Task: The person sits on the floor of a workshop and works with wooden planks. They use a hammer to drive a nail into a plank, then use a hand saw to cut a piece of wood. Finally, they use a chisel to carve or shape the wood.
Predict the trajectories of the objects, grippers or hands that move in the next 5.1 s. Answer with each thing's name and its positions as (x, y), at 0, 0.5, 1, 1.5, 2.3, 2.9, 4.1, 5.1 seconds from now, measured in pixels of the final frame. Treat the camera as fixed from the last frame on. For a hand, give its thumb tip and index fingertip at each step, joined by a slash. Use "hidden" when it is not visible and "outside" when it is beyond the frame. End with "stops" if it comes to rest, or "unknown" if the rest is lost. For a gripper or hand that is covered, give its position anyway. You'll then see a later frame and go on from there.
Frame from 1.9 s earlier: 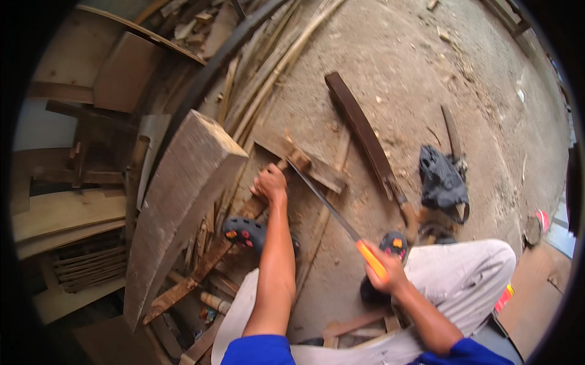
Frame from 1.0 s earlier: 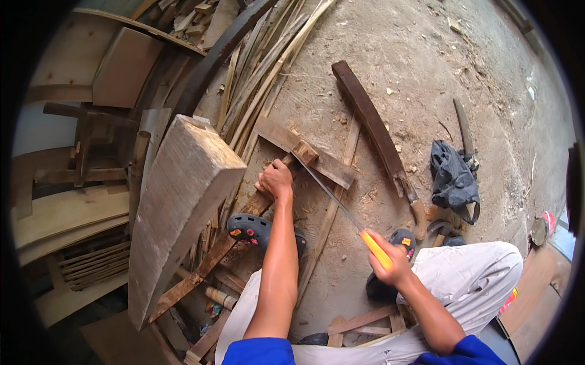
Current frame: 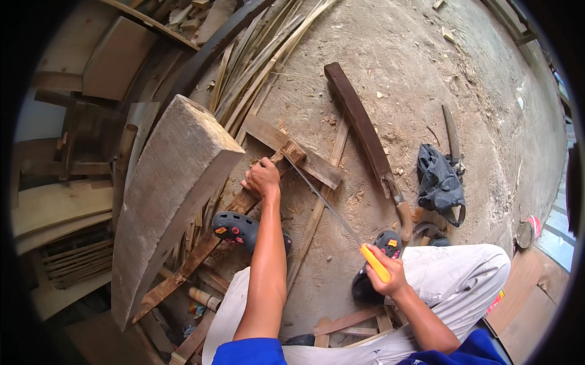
hand saw with yellow-orange handle: (349, 232) (335, 215) (320, 198) (312, 183) (350, 231) (305, 173) (339, 209) (344, 222)
right hand: (367, 262)/(367, 239) (351, 246)/(349, 222) (335, 225)/(333, 202) (322, 205)/(321, 184) (360, 253)/(360, 233) (315, 195)/(311, 173) (348, 238)/(346, 230) (358, 250)/(359, 250)

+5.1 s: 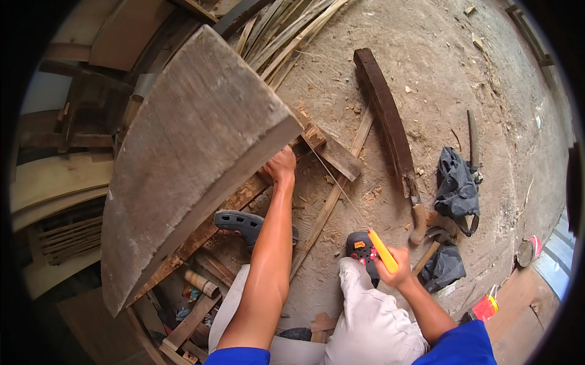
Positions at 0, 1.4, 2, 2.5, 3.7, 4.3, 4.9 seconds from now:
hand saw with yellow-orange handle: (361, 219) (318, 165) (328, 163) (324, 158) (320, 153) (330, 177) (354, 207)
wooden beam joined to a wide upright plank: (206, 230) (209, 227) (219, 214) (224, 211) (225, 210) (230, 205) (228, 210)
right hand: (372, 250)/(373, 250) (331, 211)/(336, 196) (334, 198)/(343, 201) (342, 199)/(345, 200) (328, 184)/(334, 182) (345, 221)/(343, 212) (365, 242)/(366, 239)

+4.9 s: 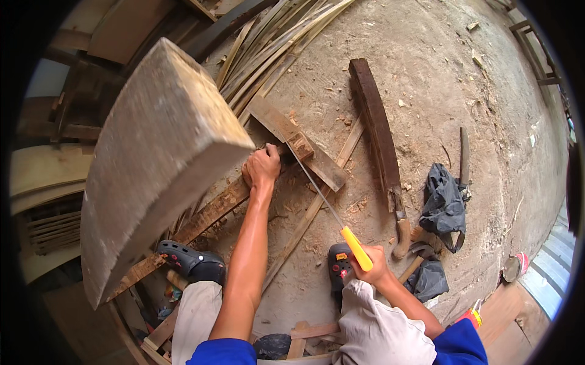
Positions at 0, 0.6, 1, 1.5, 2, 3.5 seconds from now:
hand saw with yellow-orange handle: (337, 219) (325, 190) (348, 233) (339, 227) (335, 220) (336, 215)
right hand: (346, 254)/(348, 252) (335, 230)/(336, 227) (355, 272)/(355, 261) (352, 269)/(349, 255) (346, 261)/(343, 245) (344, 253)/(346, 254)

